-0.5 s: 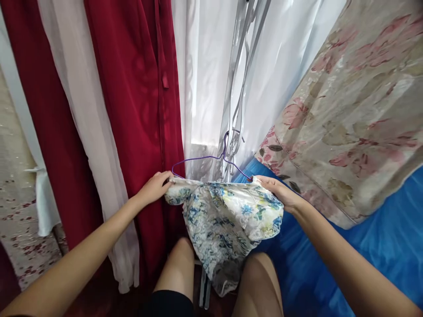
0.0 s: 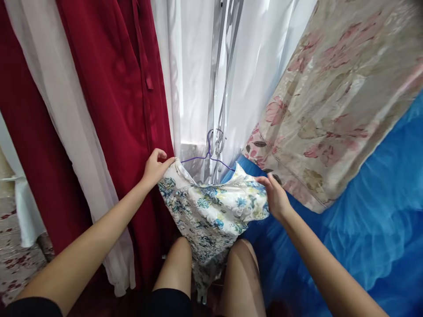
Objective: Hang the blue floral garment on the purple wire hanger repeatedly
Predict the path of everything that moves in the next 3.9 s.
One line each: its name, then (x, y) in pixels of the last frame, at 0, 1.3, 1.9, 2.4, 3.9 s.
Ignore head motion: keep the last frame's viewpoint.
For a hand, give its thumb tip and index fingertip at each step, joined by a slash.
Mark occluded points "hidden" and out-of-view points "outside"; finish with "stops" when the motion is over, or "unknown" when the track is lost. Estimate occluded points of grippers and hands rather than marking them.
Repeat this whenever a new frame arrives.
blue floral garment: (211, 218) (225, 228) (201, 228) (201, 221) (209, 210)
purple wire hanger: (209, 164) (241, 160) (221, 171) (224, 166) (224, 166)
left hand: (174, 159)/(170, 158) (169, 186)/(192, 185) (184, 234)/(179, 223) (189, 243)/(181, 226) (214, 233)/(217, 229)
right hand: (261, 176)/(253, 184) (293, 191)/(290, 194) (261, 234)/(264, 234) (209, 247)/(209, 255) (225, 182)/(228, 189)

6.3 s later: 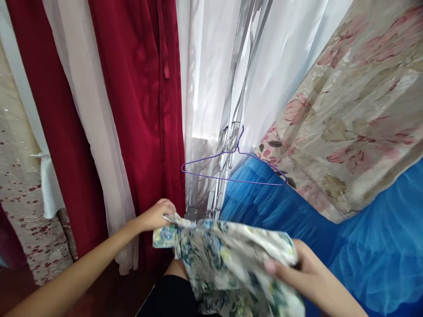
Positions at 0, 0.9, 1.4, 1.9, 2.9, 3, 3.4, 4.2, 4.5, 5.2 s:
blue floral garment: (228, 264) (224, 211) (226, 223) (230, 213) hidden hidden hidden (201, 219) (202, 222) (206, 216)
purple wire hanger: (235, 164) (235, 164) (235, 164) (235, 164) hidden hidden hidden (226, 163) stops
left hand: (179, 224)/(176, 224) (204, 162)/(202, 153) (192, 161)/(192, 164) (178, 174)/(181, 175) unknown
right hand: (261, 262)/(256, 246) (279, 193)/(288, 179) unknown

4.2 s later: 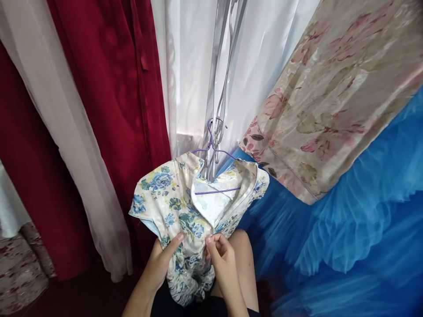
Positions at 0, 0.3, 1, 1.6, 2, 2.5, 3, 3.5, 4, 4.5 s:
blue floral garment: (192, 216) (193, 219) (196, 213) (201, 211) (202, 204) (203, 203) (200, 203) (204, 209) (206, 186) (214, 205)
left hand: (183, 232)/(177, 215) (186, 235)/(180, 217) (170, 227)/(159, 223) (209, 249)/(212, 246) (212, 251)/(215, 252) (212, 249)/(215, 250) (207, 248)/(208, 252) (196, 195)/(201, 186) (172, 147)/(174, 151) (160, 194)/(162, 197)
right hand: (208, 236)/(208, 248) (216, 238)/(216, 252) (218, 241)/(213, 260) (216, 249)/(210, 259) (213, 251)/(211, 270) (217, 249)/(212, 265) (213, 168)/(209, 181) (219, 175)/(212, 186) (203, 187)/(205, 199) (219, 217)/(220, 229)

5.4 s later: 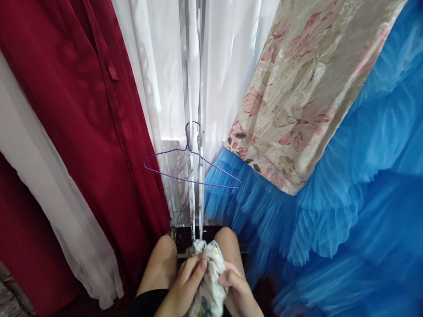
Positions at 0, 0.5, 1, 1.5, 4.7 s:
blue floral garment: (210, 277) (224, 282) (218, 212) (202, 224) (182, 222)
left hand: (204, 262)/(209, 256) (182, 263)/(186, 271) (192, 229)/(195, 235) (141, 204)/(142, 204) (175, 268)/(176, 250)
right hand: (220, 280)/(214, 275) (256, 271)/(254, 264) (229, 159)/(229, 161) (220, 167)/(220, 168) (197, 246)/(197, 257)

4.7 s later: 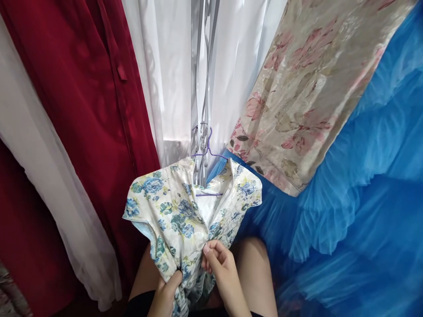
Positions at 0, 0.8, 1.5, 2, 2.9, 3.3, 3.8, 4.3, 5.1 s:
blue floral garment: (188, 220) (203, 206) (198, 207) (208, 211) (211, 212) (226, 218) (227, 263) (220, 262) (191, 212)
left hand: (182, 265)/(182, 248) (211, 258)/(211, 255) (212, 273)/(213, 273) (205, 197)/(206, 184) (160, 197)/(159, 201) (192, 218)/(193, 217) (221, 239)/(225, 236) (169, 264)/(163, 263) (153, 185)/(150, 185)
right hand: (205, 243)/(204, 254) (213, 254)/(214, 265) (214, 175)/(213, 182) (220, 191)/(219, 196) (224, 219)/(223, 224) (245, 234)/(245, 236) (222, 280)/(210, 263) (236, 238)/(235, 236) (218, 186)/(222, 195)

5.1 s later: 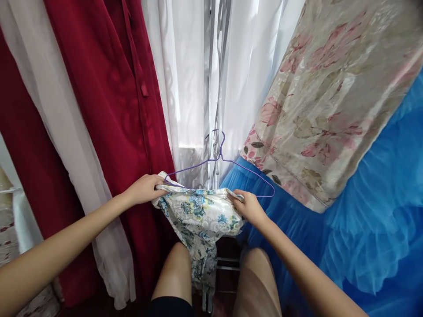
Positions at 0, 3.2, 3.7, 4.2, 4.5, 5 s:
blue floral garment: (200, 220) hidden hidden hidden (196, 227) (199, 230)
purple wire hanger: (220, 172) hidden hidden (210, 172) stops

